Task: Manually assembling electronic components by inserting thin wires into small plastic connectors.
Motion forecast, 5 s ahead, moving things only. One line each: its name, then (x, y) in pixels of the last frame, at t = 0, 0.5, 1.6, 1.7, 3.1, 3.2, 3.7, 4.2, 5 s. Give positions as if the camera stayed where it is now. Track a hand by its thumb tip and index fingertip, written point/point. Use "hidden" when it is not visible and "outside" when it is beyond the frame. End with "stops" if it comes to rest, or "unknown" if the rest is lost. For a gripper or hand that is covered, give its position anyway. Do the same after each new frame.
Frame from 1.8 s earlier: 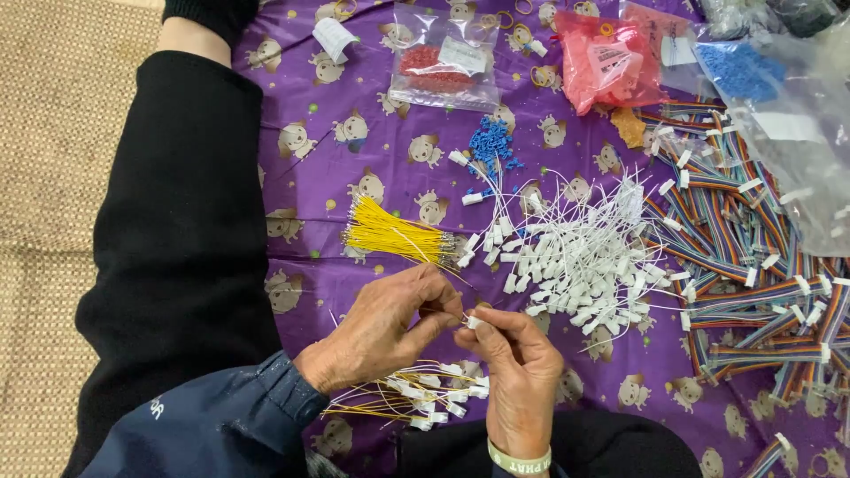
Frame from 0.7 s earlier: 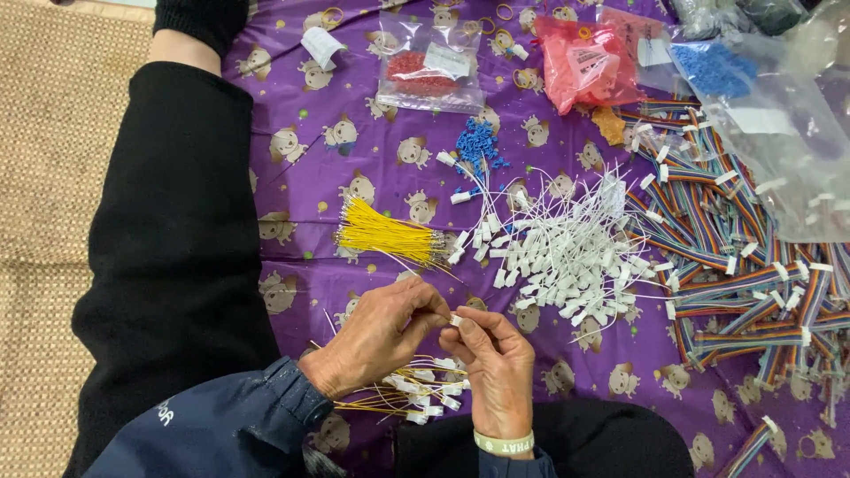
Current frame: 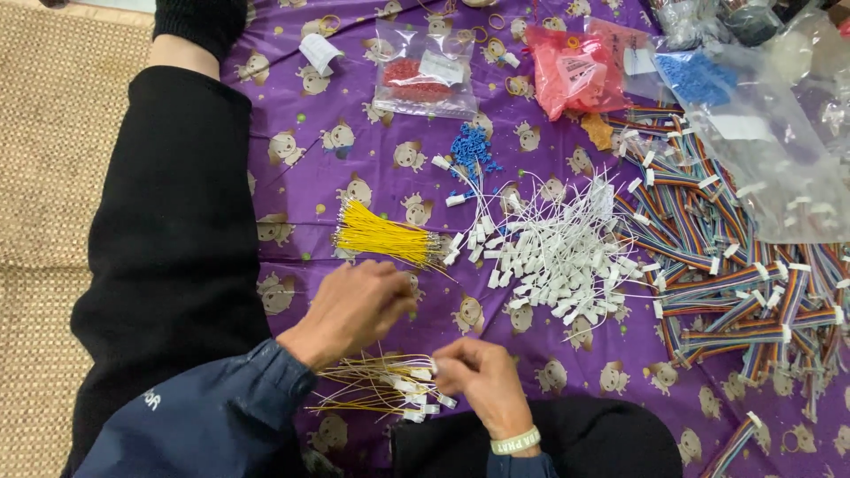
white connector with white wire: hidden (494, 279) (483, 298) (482, 299) (466, 313) (467, 320) hidden hidden hidden
white connector with white wire: hidden hidden hidden hidden hidden hidden hidden (469, 260) (483, 305)
thin yellow wire: hidden hidden (437, 277) (436, 277) (430, 297) hidden hidden hidden hidden
left hand: (408, 303)/(400, 302) (443, 282)/(446, 277) (443, 286)/(442, 282) (441, 287)/(440, 283) (439, 310)/(437, 311) (441, 323)/(439, 322) (396, 269)/(398, 269) (409, 255)/(409, 252) (442, 292)/(443, 290)
right hand: (442, 371)/(434, 363) (490, 281)/(506, 276) (476, 310)/(486, 291) (473, 312)/(483, 290) (456, 325)/(465, 306) (460, 330)/(463, 312) (458, 287)/(463, 285) (479, 253)/(478, 255) (470, 317)/(482, 298)

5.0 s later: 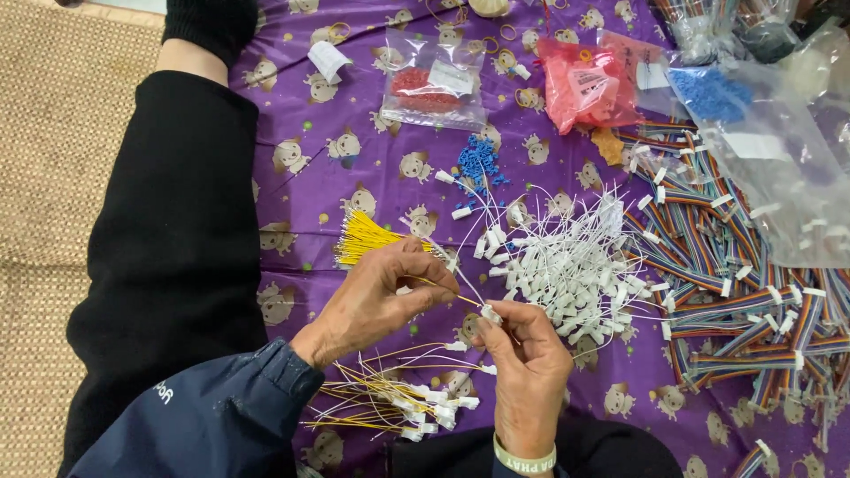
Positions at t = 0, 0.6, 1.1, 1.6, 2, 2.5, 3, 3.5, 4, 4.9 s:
white connector with white wire: (490, 315) (494, 319) (492, 321) (489, 323) (487, 326) (470, 329) (468, 352) hidden hidden hidden
white connector with white wire: hidden hidden hidden hidden hidden hidden hidden hidden (548, 282) (483, 320)
thin yellow wire: (436, 284) (431, 281) (428, 283) (428, 286) (427, 290) (430, 303) hidden hidden hidden hidden
left hand: (450, 300)/(451, 298) (440, 294)/(440, 291) (437, 295)/(436, 294) (442, 300)/(434, 301) (438, 304)/(432, 307) (450, 323)/(453, 324) (445, 344)/(439, 343) (410, 272)/(410, 274) (422, 281)/(420, 278) (438, 305)/(440, 301)
right hand: (477, 326)/(489, 308) (480, 331)/(491, 314) (478, 331)/(486, 316) (473, 333)/(485, 317) (471, 332)/(481, 318) (455, 337)/(465, 326) (456, 359)/(461, 353) (508, 301)/(521, 301) (549, 282)/(551, 283) (473, 335)/(487, 316)

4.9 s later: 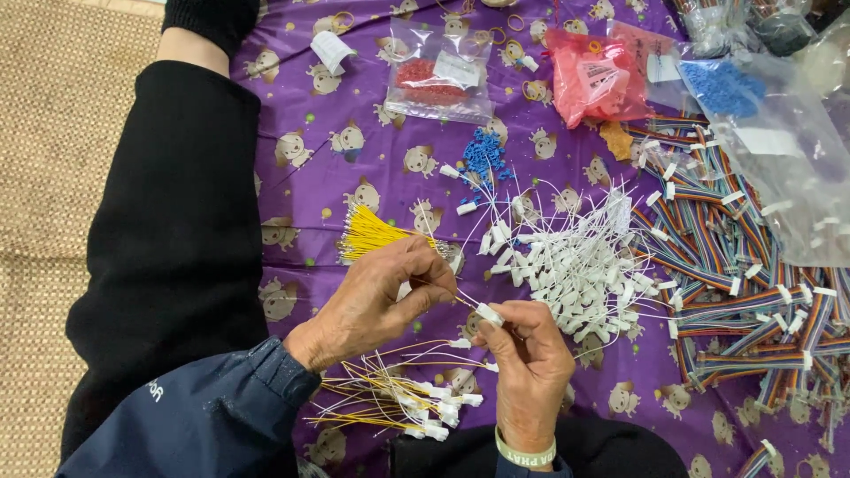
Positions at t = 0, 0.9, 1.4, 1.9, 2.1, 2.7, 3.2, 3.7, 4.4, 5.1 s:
white connector with white wire: (489, 315) (478, 321) (470, 327) (450, 370) (451, 401) hidden hidden hidden hidden hidden
white connector with white wire: hidden hidden hidden hidden hidden (557, 300) (595, 313) (496, 329) (488, 332) (487, 333)
thin yellow wire: hidden hidden hidden hidden hidden hidden (437, 280) (454, 303) (458, 309) (458, 311)
left hand: (444, 299)/(446, 295) (446, 306)/(443, 303) (446, 318)/(448, 316) (436, 362)/(431, 353) (412, 380)/(412, 372) (411, 267)/(405, 267) (445, 291)/(442, 292) (449, 307)/(446, 305) stops
right hand: (478, 330)/(493, 311) (466, 333)/(479, 321) (460, 338)/(469, 332) (448, 376)/(453, 381) (453, 420)/(459, 399) (564, 301)/(568, 302) (585, 321)/(606, 309) (481, 342)/(496, 325) (474, 340)/(486, 327) (474, 341)/(485, 328)

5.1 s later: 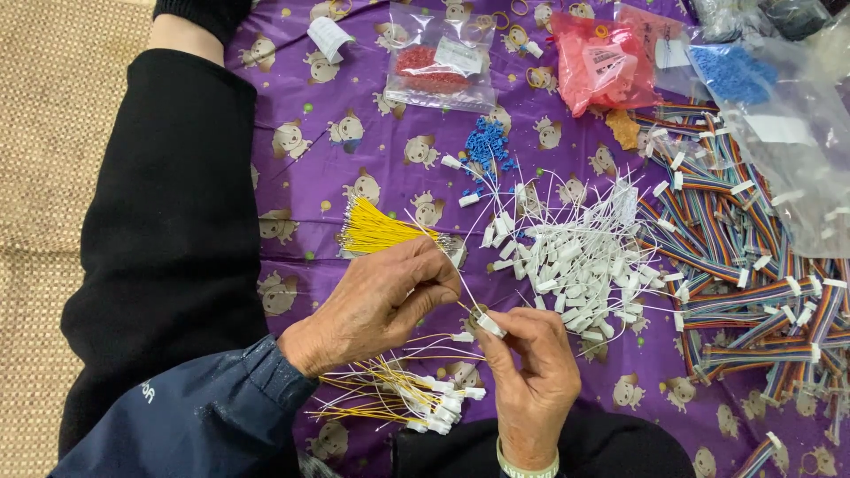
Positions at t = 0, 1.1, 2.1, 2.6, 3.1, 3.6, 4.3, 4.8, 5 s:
white connector with white wire: (489, 324) (473, 328) (443, 412) hidden hidden hidden hidden hidden hidden
white connector with white wire: hidden hidden hidden hidden (587, 296) (537, 305) (499, 316) (496, 322) (495, 322)
thin yellow wire: (458, 303) hidden (394, 392) hidden hidden hidden hidden hidden hidden
thin yellow wire: hidden hidden hidden hidden hidden (452, 268) (441, 280) stops
left hand: (449, 297)/(445, 297) (455, 324)/(454, 321) (413, 326)/(412, 325) (406, 254)/(413, 258) (411, 247)/(409, 245) (440, 268)/(442, 271) (453, 295)/(451, 297) (446, 296)/(450, 297) (446, 297)/(450, 299)
right hand: (475, 333)/(487, 320) (463, 337)/(469, 332) (445, 425)/(455, 418) (541, 305)/(549, 304) (576, 308)/(589, 293) (541, 309)/(540, 298) (510, 323)/(499, 307) (509, 329)/(495, 313) (509, 330)/(495, 314)

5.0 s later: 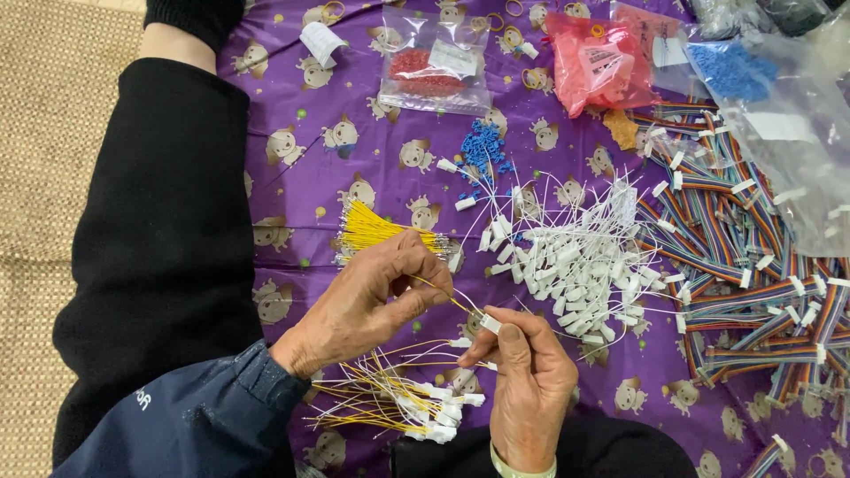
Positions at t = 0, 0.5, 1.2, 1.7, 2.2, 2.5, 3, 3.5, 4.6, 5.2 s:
white connector with white wire: (490, 323) (485, 323) (458, 353) hidden hidden hidden hidden hidden hidden hidden
white connector with white wire: hidden hidden hidden hidden hidden (549, 319) (508, 321) (483, 328) (461, 361) hidden
thin yellow wire: (434, 287) (440, 297) (426, 326) hidden hidden hidden hidden hidden hidden hidden
thin yellow wire: hidden hidden hidden hidden hidden (425, 278) (424, 285) (429, 293) (413, 367) hidden
left hand: (439, 299)/(443, 300) (449, 311)/(447, 310) (427, 337)/(434, 336) (400, 264)/(403, 259) (400, 271)/(403, 273) (424, 285)/(418, 287) (439, 301)/(438, 300) (444, 308)/(443, 310) (438, 323)/(433, 321) (411, 272)/(410, 270)
right hand: (503, 330)/(490, 314) (496, 328)/(485, 314) (466, 352)/(455, 346) (591, 345)/(591, 328) (574, 343)/(575, 332) (542, 339)/(543, 338) (515, 328)/(512, 320) (499, 337)/(490, 328) (466, 357)/(463, 364) (496, 255)/(517, 269)

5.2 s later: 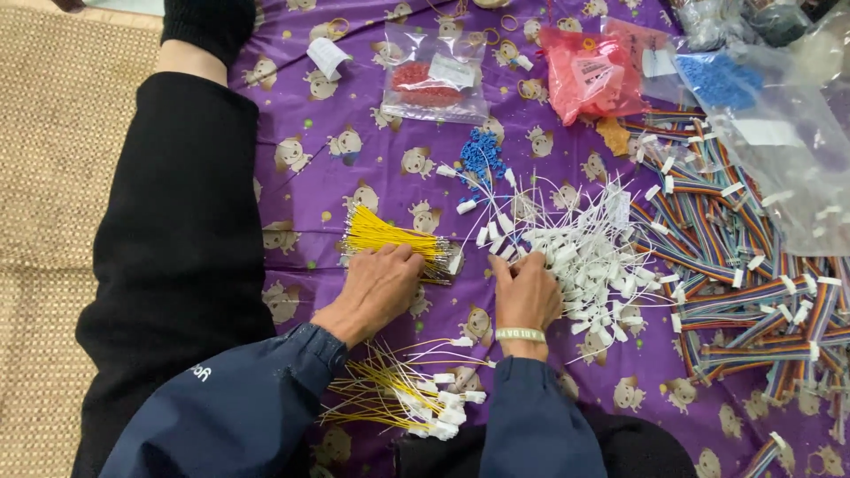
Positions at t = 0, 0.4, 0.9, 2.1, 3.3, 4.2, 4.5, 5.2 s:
white connector with white wire: hidden (552, 266) (499, 300) (477, 311) (479, 316) (476, 316) (475, 316) (462, 317)
thin yellow wire: hidden (437, 267) (426, 283) (429, 282) (451, 300) (450, 302) (451, 302) hidden
thin yellow wire: hidden hidden (423, 280) (423, 268) (433, 279) (435, 278) (436, 278) (442, 294)
left hand: (412, 275)/(411, 273) (418, 275)/(427, 271) (435, 296)/(431, 294) (441, 295)/(440, 297) (441, 298)/(431, 298) (442, 291)/(427, 299) (442, 291)/(429, 299) (446, 309)/(435, 318)
right hand: (493, 259)/(514, 272) (558, 272)/(565, 262) (510, 304)/(501, 291) (488, 320)/(487, 305) (499, 322)/(487, 313) (494, 323)/(484, 315) (492, 324)/(484, 313) (464, 330)/(471, 317)

